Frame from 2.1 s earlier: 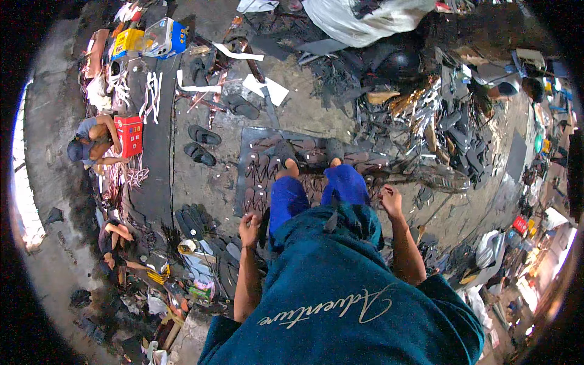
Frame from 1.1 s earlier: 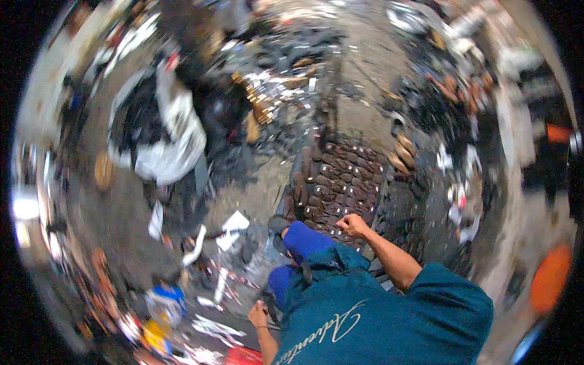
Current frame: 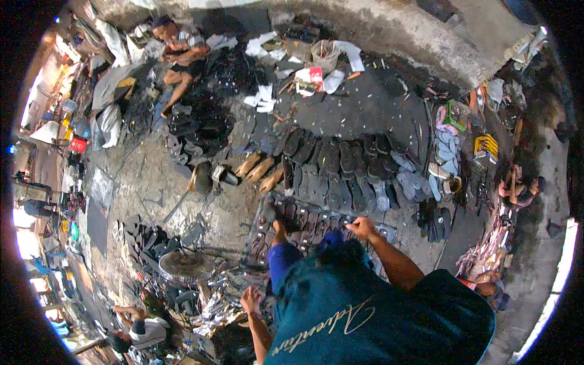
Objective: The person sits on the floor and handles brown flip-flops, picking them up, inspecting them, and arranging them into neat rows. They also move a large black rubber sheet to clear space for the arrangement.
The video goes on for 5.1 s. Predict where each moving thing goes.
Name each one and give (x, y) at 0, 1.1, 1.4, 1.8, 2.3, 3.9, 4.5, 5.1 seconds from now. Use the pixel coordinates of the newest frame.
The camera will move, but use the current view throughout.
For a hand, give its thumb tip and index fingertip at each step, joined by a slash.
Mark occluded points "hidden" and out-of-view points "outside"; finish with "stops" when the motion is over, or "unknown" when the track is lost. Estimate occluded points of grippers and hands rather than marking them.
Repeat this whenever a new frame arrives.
long knife with orange handle: (352, 76) (352, 76) (352, 76) hidden hidden (244, 291) (247, 243) (252, 246)
wide rubber strip of brown flip-flops: (324, 219) (324, 219) (324, 219) (324, 219) (324, 219) (324, 219) (312, 229) (310, 229)
left hand: (249, 287)/(252, 286) (301, 177)/(302, 179) (311, 125)/(311, 130) (311, 125)/(311, 130) (243, 190)/(244, 191) (252, 237)/(254, 242) stops
right hand: (345, 224)/(352, 226) (354, 99)/(353, 96) (364, 84)/(363, 82) (393, 100)/(389, 95) (282, 98)/(283, 95) (242, 272)/(239, 272) (232, 234)/(234, 239) (246, 240)/(246, 243)

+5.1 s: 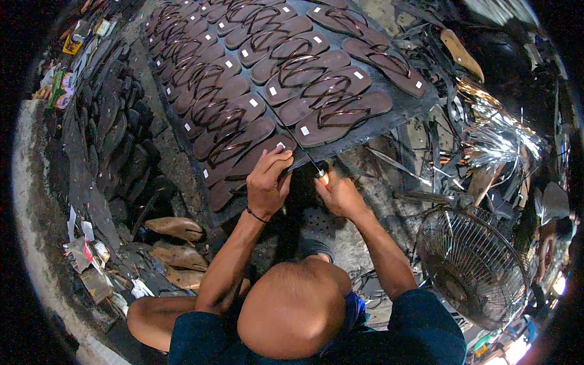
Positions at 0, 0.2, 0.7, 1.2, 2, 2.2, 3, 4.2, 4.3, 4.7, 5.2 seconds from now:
wide rubber strip of brown flip-flops: (208, 91) (207, 96) (199, 91) (186, 76) (169, 45) (146, 46) (174, 42) (158, 31) (157, 32) (158, 41) (151, 43)
left hand: (289, 171)/(291, 159) (286, 170)/(288, 158) (269, 163)/(270, 153) (239, 166)/(235, 154) (66, 76)/(63, 72) (199, 18)/outside (172, 117)/(174, 101) (112, 136)/(115, 126) (109, 139)/(113, 130) (114, 171)/(116, 167) (116, 154)/(120, 150)
right hand: (317, 182)/(326, 176) (308, 169)/(314, 166) (286, 137)/(281, 126) (269, 100)/(260, 97) (231, 65)/(232, 70) (220, 68)/(217, 75) (234, 68)/(236, 70) (204, 37)/(207, 39) (203, 35)/(206, 37) (190, 14)/(196, 18) (131, 7)/(147, 8)

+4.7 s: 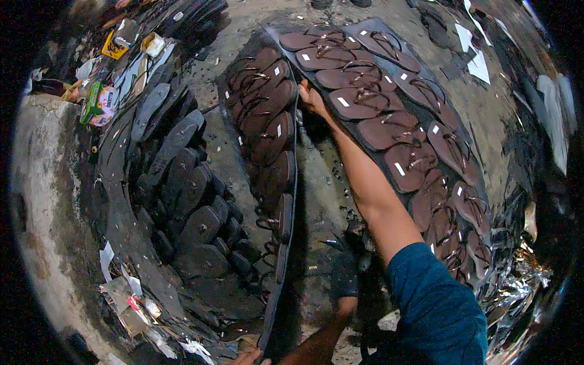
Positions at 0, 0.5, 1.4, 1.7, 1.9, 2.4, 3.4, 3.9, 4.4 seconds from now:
long knife with orange handle: hidden hidden (534, 311) (501, 295) (506, 280) (475, 305) hidden hidden hidden
wide rubber strip of brown flip-flops: (269, 160) (252, 153) (532, 159) (529, 207) stops
wide rubber strip of brown flip-flops: (383, 128) (383, 128) (383, 128) (349, 172) (359, 176) (348, 170) (354, 182) (357, 180) (362, 184)
left hand: (266, 361)/(258, 350) (261, 346)/(257, 334) (542, 117)/(559, 101) (453, 309)/(466, 290) (440, 324)/(455, 310) (440, 317)/(452, 307) (452, 326)/(458, 320) (458, 332)/(465, 324) (463, 354)/(475, 346)
right hand: (290, 85)/(293, 87) (205, 60)/(230, 61) (538, 292)/(532, 289) (485, 299)/(481, 300) (482, 298)/(478, 298) (456, 335)/(463, 327) (448, 291)/(455, 276) (451, 275)/(460, 259) (421, 229)/(418, 218)

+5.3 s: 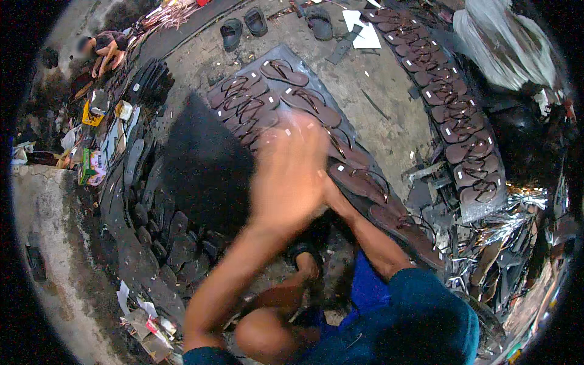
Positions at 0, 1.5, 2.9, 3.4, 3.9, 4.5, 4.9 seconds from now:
long knife with orange handle: hidden hidden (532, 171) (457, 240) (518, 223) (510, 233) (504, 187)
wide rubber strip of brown flip-flops: (237, 128) (258, 140) (483, 59) (513, 102) stops
narrow rubber strip of brown flip-flops: (347, 155) (347, 155) (347, 155) (344, 159) (421, 114) (540, 152) (559, 210)
left hand: (301, 164)/(301, 134) (262, 241)/(267, 216) outside (310, 135)/(291, 144) (310, 3)/(306, 4) (420, 173)/(414, 171) (388, 272)/(389, 265)
right hand: (316, 172)/(310, 172) (278, 94)/(276, 94) (508, 153)/(511, 160) (433, 255)/(436, 262) (465, 236)/(470, 243) (491, 235)/(493, 233) (482, 212)/(494, 208)

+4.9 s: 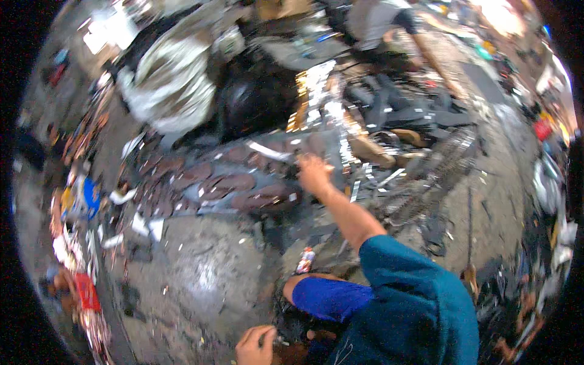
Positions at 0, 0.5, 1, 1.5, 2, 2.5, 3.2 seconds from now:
long knife with orange handle: (274, 153) (314, 174) (314, 174) (314, 174) (314, 174) hidden hidden
left hand: (273, 335)/(272, 329) (266, 356)/(259, 354) unknown
right hand: (300, 174)/(299, 158) (440, 328)/(441, 314) unknown

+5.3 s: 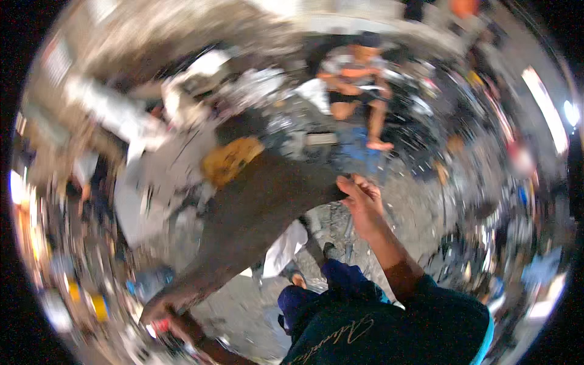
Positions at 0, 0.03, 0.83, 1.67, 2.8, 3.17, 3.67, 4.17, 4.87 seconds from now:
large black rubber sheet: (251, 214) (259, 215) (498, 179) (532, 149) (533, 139) (513, 158) (478, 167) (472, 176) (483, 168)
left hand: (175, 308)/(169, 303) (166, 308)/(154, 303) (441, 74)/(448, 62) (515, 95)/(511, 93) (526, 105)/(527, 103) (508, 135)/(508, 137) (469, 167)/(465, 170) (467, 174)/(464, 173) (469, 131)/(474, 130)
right hand: (344, 182)/(343, 185) (359, 179)/(358, 185) (557, 202)/(555, 198) (558, 204)/(558, 203) (552, 163)/(552, 165) (524, 189)/(521, 192) (478, 219)/(474, 223) (479, 210)/(482, 215) (469, 173)/(472, 173)

